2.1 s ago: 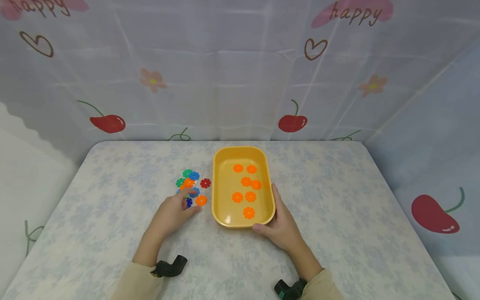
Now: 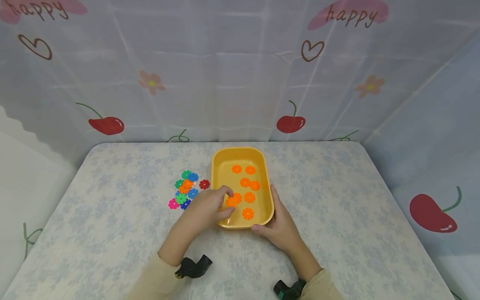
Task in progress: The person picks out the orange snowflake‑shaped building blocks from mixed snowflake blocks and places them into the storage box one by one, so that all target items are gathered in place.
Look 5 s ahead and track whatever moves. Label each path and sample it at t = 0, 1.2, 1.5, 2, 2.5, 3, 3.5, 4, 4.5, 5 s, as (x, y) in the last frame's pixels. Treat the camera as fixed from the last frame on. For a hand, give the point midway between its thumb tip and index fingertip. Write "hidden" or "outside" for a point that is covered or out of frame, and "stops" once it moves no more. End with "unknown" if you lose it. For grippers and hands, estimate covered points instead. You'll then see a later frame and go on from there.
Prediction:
orange snowflake block: (232, 202) (239, 211) stops
orange snowflake block: (184, 189) (184, 189) (184, 189) (183, 189) (181, 189) (181, 189) (179, 191) (178, 189) (198, 185) (229, 188)
left hand: (235, 204) (242, 207) (211, 185) (188, 188) (184, 190) (183, 191) (183, 194) (182, 191) (203, 186) (233, 185)

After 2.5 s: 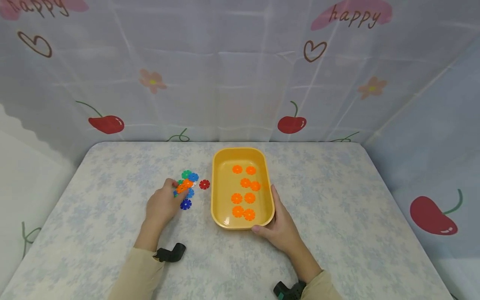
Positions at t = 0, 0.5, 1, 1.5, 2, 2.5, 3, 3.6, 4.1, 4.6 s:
orange snowflake block: (181, 188) (181, 189) (180, 191) (178, 189) (198, 185) (230, 188) stops
left hand: (184, 190) (183, 191) (183, 193) (182, 191) (203, 186) (234, 185) (200, 178) (189, 186) (190, 184) (190, 182)

